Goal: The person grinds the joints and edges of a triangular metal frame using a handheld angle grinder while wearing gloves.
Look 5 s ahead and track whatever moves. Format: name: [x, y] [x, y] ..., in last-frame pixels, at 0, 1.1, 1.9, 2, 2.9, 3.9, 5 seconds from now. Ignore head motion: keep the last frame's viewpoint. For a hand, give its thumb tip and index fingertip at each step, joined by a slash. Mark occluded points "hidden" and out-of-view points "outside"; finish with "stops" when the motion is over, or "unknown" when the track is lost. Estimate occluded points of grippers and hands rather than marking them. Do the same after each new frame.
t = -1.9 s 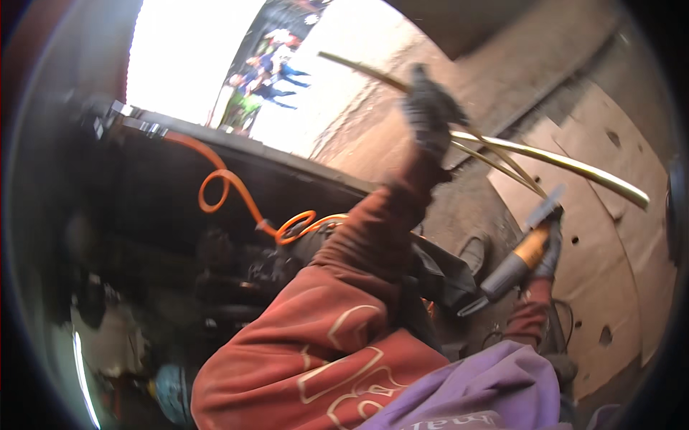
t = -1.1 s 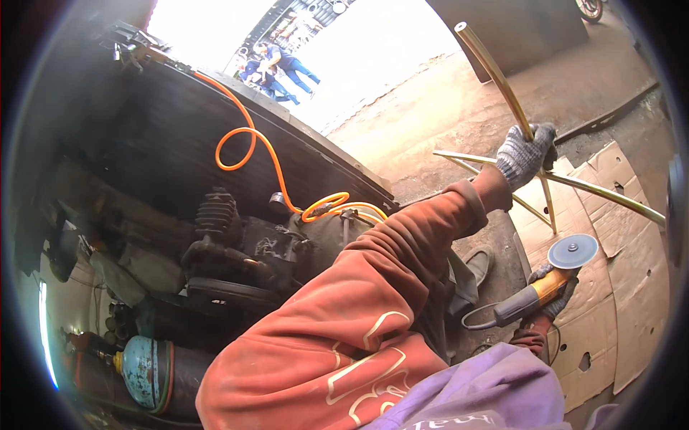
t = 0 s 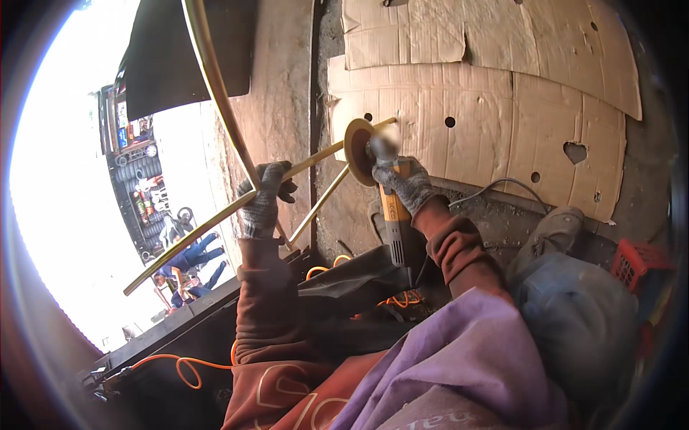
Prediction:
triangular brass tube frame: [297, 168] [292, 160] [287, 163] [289, 163] [278, 163] stops
yellow angle grinder: [391, 193] [398, 190] [381, 199] [387, 194] [374, 198] [380, 195] [396, 192]
left hand: [276, 166]/[286, 167] [270, 154]/[282, 160] [273, 162]/[265, 180] [274, 176]/[268, 185] [240, 155]/[267, 174] [247, 158]/[271, 171] [251, 164]/[263, 163]
right hand: [374, 173]/[384, 165] [385, 159]/[387, 159] [364, 165]/[368, 161] [372, 167]/[378, 161] [355, 171]/[360, 171] [365, 168]/[368, 169] [377, 166]/[388, 159]

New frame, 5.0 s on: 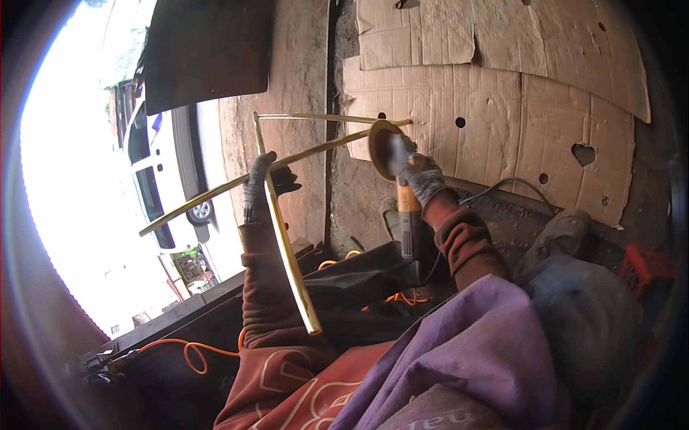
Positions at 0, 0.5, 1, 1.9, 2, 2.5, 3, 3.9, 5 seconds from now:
triangular brass tube frame: [289, 160] [290, 161] [294, 159] [295, 138] [295, 138] [296, 158] [293, 160] [293, 160] [298, 157]
yellow angle grinder: [405, 190] [406, 191] [406, 190] [386, 193] [392, 190] [392, 200] [411, 194] [400, 192] [406, 191]
left hand: [266, 160]/[278, 160] [267, 160]/[276, 154] [274, 157]/[276, 145] [276, 131]/[279, 119] [278, 136]/[284, 127] [282, 159]/[281, 171] [281, 160]/[279, 175] [280, 160]/[280, 174] [286, 159]/[285, 164]
right hand: [387, 164]/[398, 158] [393, 165]/[400, 160] [390, 164]/[400, 159] [371, 167]/[377, 156] [384, 160]/[387, 153] [375, 173]/[380, 168] [398, 166]/[404, 163] [384, 162]/[398, 153] [393, 160]/[397, 159]

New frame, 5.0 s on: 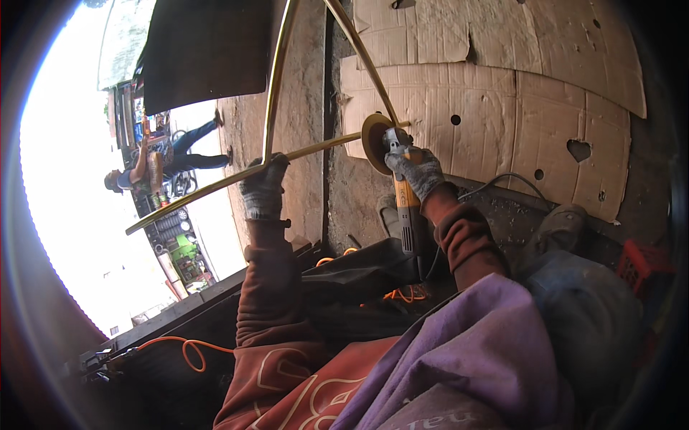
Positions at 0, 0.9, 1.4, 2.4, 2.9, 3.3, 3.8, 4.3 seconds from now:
yellow angle grinder: [403, 187] [387, 195] [380, 196] [374, 200] [373, 200] [394, 195] [405, 194] [406, 196]
left hand: [284, 155]/[282, 161] [282, 156]/[280, 157] [282, 152]/[280, 164] [282, 157]/[280, 170] [281, 157]/[279, 170] [275, 154]/[280, 165] [256, 154]/[271, 151] [260, 157]/[269, 146]
right hand: [390, 157]/[393, 156] [367, 169]/[373, 166] [360, 169]/[369, 160] [355, 174]/[357, 167] [354, 170]/[360, 161] [379, 161]/[381, 157] [388, 163]/[397, 158] [388, 168]/[398, 164]

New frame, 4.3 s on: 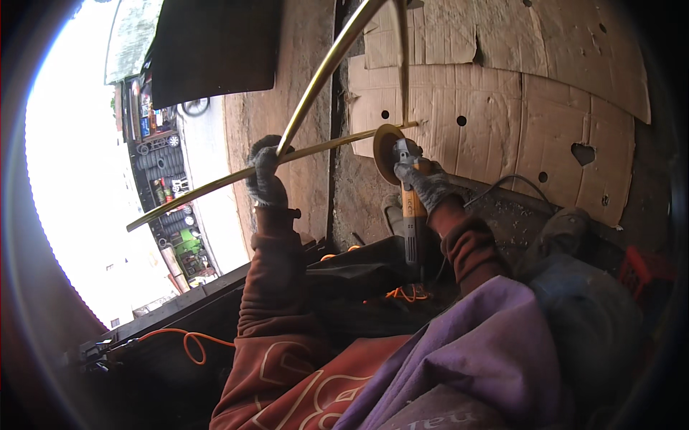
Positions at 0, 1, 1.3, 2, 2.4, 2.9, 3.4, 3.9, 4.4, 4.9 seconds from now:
triangular brass tube frame: [299, 154] [299, 156] [300, 154] [301, 151] [300, 154] [301, 156] [300, 143] [304, 124] [315, 98] [313, 98]
yellow angle grinder: [410, 195] [410, 194] [377, 198] [408, 194] [392, 196] [398, 200] [457, 210] [446, 207] [433, 197] [428, 192]
left hand: [267, 153]/[276, 142] [265, 156]/[276, 143] [266, 155]/[279, 142] [269, 150]/[278, 138] [268, 154]/[276, 139] [267, 155]/[276, 140] [273, 139]/[268, 132] [285, 107]/[288, 92] [311, 76]/[313, 62] [303, 76]/[303, 61]
right hand: [394, 167]/[403, 163] [393, 166]/[401, 166] [361, 170]/[365, 168] [396, 161]/[399, 165] [385, 149]/[380, 146] [384, 163]/[386, 152] [444, 186]/[445, 177] [428, 180]/[432, 173] [409, 174]/[428, 162] [412, 168]/[426, 159]

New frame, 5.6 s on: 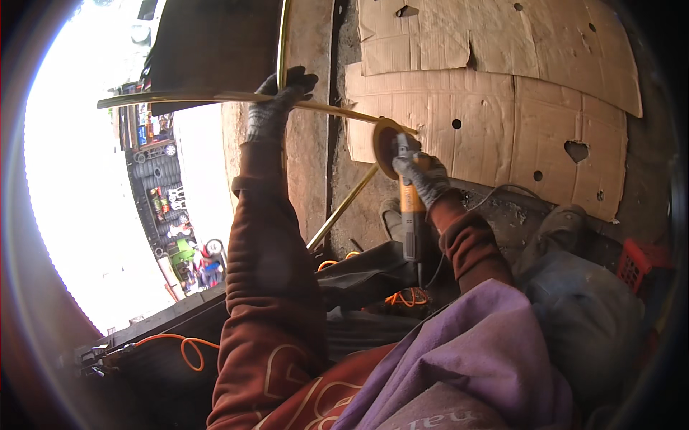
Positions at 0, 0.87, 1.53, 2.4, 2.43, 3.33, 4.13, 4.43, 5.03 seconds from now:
triangular brass tube frame: [309, 105] [308, 120] [301, 149] [299, 156] [300, 157] [299, 163] [305, 152] stops
yellow angle grinder: [408, 191] [400, 194] [390, 198] [410, 196] [410, 197] [396, 199] [389, 202] [415, 199] [414, 200]
left hand: [300, 82]/[302, 70] [296, 109]/[297, 117] [287, 138]/[291, 152] [268, 145]/[287, 142] [267, 146]/[286, 141] [271, 160]/[284, 157] [280, 148]/[285, 138] stops
right hand: [398, 160]/[401, 158] [388, 161]/[388, 160] [380, 170]/[384, 167] [393, 164]/[395, 166] [393, 166]/[395, 167] [384, 163]/[385, 160] [389, 169]/[376, 161] [396, 169]/[401, 162] [403, 171]/[410, 167]

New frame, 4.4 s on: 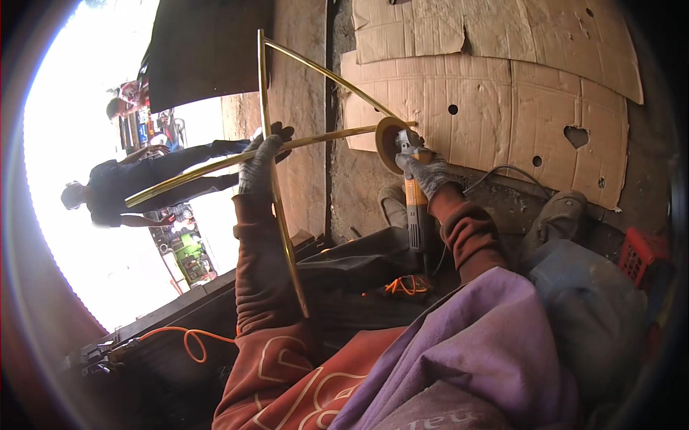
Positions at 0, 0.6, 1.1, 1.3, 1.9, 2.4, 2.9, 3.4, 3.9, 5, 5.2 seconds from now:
triangular brass tube frame: [298, 143] [297, 142] [302, 118] [304, 119] [299, 141] [298, 147] [301, 149] [303, 148] [297, 150] [298, 141] [310, 123]
yellow angle grinder: [412, 185] [411, 186] [407, 184] [410, 185] [397, 191] [400, 192] [406, 191] [404, 191] [405, 194] [408, 187] [412, 165]
left hand: [275, 137]/[280, 127] [276, 136]/[281, 125] [283, 106]/[288, 98] [291, 108]/[294, 106] [283, 135]/[280, 149] [286, 142]/[283, 155] [289, 146]/[285, 161] [291, 145]/[288, 158] [285, 147]/[287, 160] [284, 134]/[288, 147] [291, 118]/[285, 122]
right hand: [392, 156]/[397, 148] [399, 157]/[406, 154] [395, 155]/[403, 151] [397, 160]/[405, 155] [387, 161]/[392, 158] [385, 162]/[392, 157] [391, 164]/[403, 157] [392, 158]/[397, 153] [385, 169]/[397, 160] [405, 159]/[410, 155] [404, 127]/[410, 118]

